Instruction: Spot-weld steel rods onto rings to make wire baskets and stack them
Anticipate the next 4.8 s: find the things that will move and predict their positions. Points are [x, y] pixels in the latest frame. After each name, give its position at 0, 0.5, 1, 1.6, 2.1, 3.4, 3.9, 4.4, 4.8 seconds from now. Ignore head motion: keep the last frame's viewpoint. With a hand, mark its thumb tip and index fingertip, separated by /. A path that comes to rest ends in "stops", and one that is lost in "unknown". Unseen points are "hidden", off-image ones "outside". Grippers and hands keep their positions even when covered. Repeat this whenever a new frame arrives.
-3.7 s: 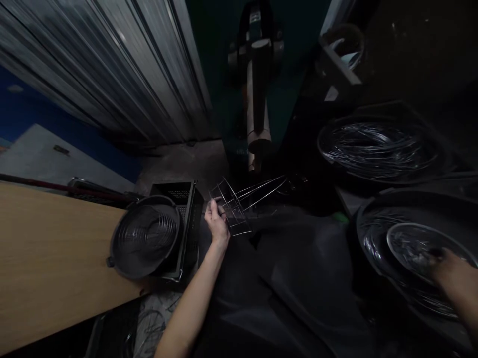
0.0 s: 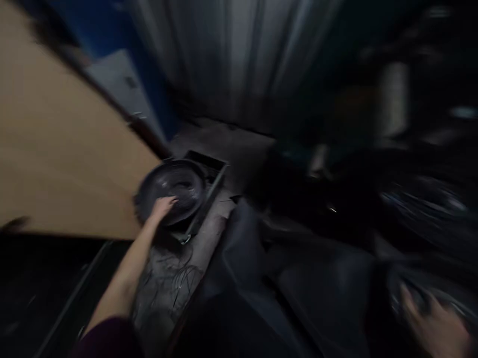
round wire basket: hidden hidden [326, 252] [325, 249] [317, 245] [338, 191] [328, 187] [336, 197] [336, 197]
curved steel handle wire: hidden hidden hidden [358, 209] [333, 210] hidden [329, 171] [336, 176] [336, 176]

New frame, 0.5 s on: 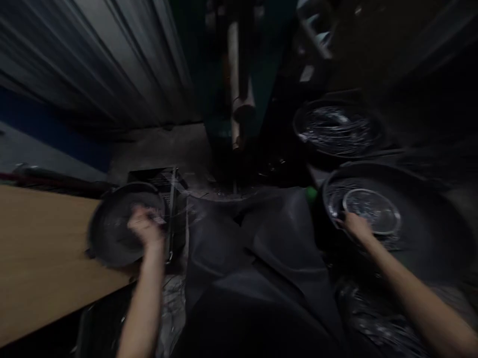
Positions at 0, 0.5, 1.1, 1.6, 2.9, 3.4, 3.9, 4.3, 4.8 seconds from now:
round wire basket: hidden [257, 214] [255, 213] [254, 211] [241, 162] [236, 161] [244, 166] stops
curved steel handle wire: hidden hidden [268, 166] [260, 173] hidden [242, 143] [248, 145] stops
right hand: [334, 213]/[343, 219] [385, 177]/[359, 184] [267, 168]/[264, 172] [250, 176]/[251, 179] [237, 125]/[245, 130] [238, 123]/[237, 126] [342, 226]/[344, 222] [355, 205]/[354, 207] [349, 111]/[342, 136]

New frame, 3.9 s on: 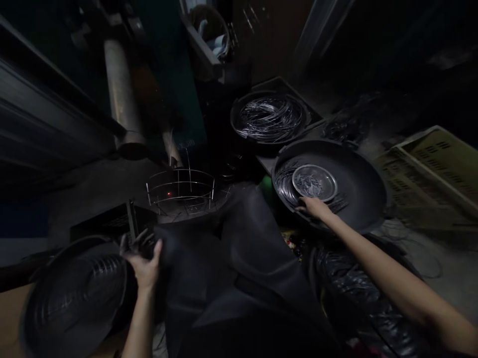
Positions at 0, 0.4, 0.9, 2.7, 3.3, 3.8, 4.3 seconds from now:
round wire basket: [181, 194] [181, 194] [181, 194] [181, 194] [219, 259] [208, 245] [210, 241]
curved steel handle wire: hidden hidden [248, 146] [176, 169] [209, 184] [203, 195] [209, 194]
left hand: [163, 243]/[128, 236] [240, 227]/[241, 214] [241, 190]/[253, 192] [163, 194]/[139, 178] [186, 265]/[154, 235] [205, 224]/[216, 211] [211, 207]/[218, 203]
right hand: [300, 209]/[300, 204] [299, 190]/[300, 192] [241, 125]/[247, 147] [160, 146]/[170, 145] [239, 203]/[236, 198] [197, 186]/[188, 182] [215, 203]/[206, 189]

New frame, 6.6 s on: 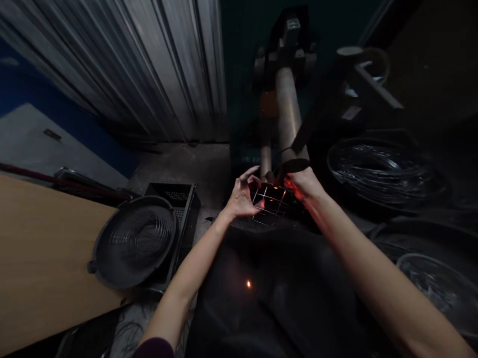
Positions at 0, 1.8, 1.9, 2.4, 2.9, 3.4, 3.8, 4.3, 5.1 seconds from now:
round wire basket: [275, 203] [277, 215] [275, 229] [294, 261] [278, 339] [283, 333] [280, 317] [282, 304] [281, 304]
curved steel handle wire: hidden [294, 181] [306, 187] [306, 226] [281, 229] [276, 198] [276, 188] [276, 186] [274, 184]
left hand: [265, 204]/[255, 170] [254, 224]/[250, 182] [252, 232]/[251, 192] [280, 244]/[283, 246] [253, 232]/[261, 221] [267, 203]/[268, 197] [265, 193]/[266, 186] [264, 191]/[264, 186] [262, 189]/[260, 189]
right hand: [276, 163]/[289, 169] [296, 154]/[301, 164] [298, 171]/[299, 180] [353, 260]/[336, 240] [308, 247]/[300, 236] [302, 210]/[285, 195] [298, 199]/[284, 187] [291, 194]/[285, 190] [288, 190]/[288, 193]

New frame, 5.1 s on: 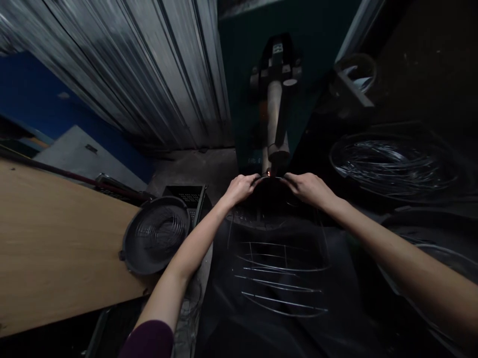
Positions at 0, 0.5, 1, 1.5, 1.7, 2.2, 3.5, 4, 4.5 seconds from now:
round wire basket: [279, 276] [285, 279] [253, 228] [255, 221] [247, 210] [238, 206] [242, 203] [236, 203] [246, 224]
curved steel handle wire: [272, 177] [288, 174] [297, 183] [291, 185] [287, 185] [271, 194] [269, 186] [265, 191] [275, 183]
right hand: [283, 180]/[285, 184] [325, 196]/[318, 203] [411, 252]/[403, 251] [443, 277]/[457, 293] [417, 259]/[426, 267] [278, 189]/[282, 192] [282, 187]/[287, 191] [275, 218]/[273, 216] [264, 225]/[259, 226]

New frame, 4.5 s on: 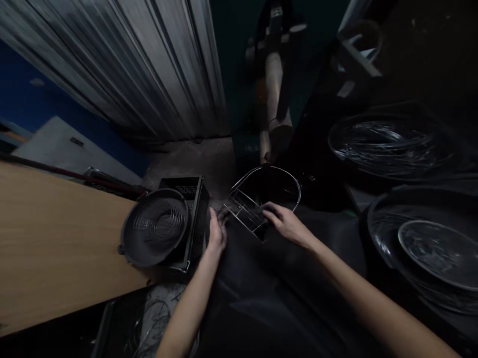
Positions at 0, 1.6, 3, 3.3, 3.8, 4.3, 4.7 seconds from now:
round wire basket: [246, 211] [251, 196] [244, 192] [243, 192] [244, 188] [241, 185] [243, 191]
curved steel handle wire: [275, 168] [287, 183] [272, 177] [271, 179] [266, 177] [263, 175] [261, 173]
left hand: [211, 207]/[224, 206] [233, 187]/[236, 186] [222, 177]/[230, 178] [222, 175]/[230, 176] [223, 172]/[230, 173] [220, 170]/[225, 170] [219, 177]/[225, 175]

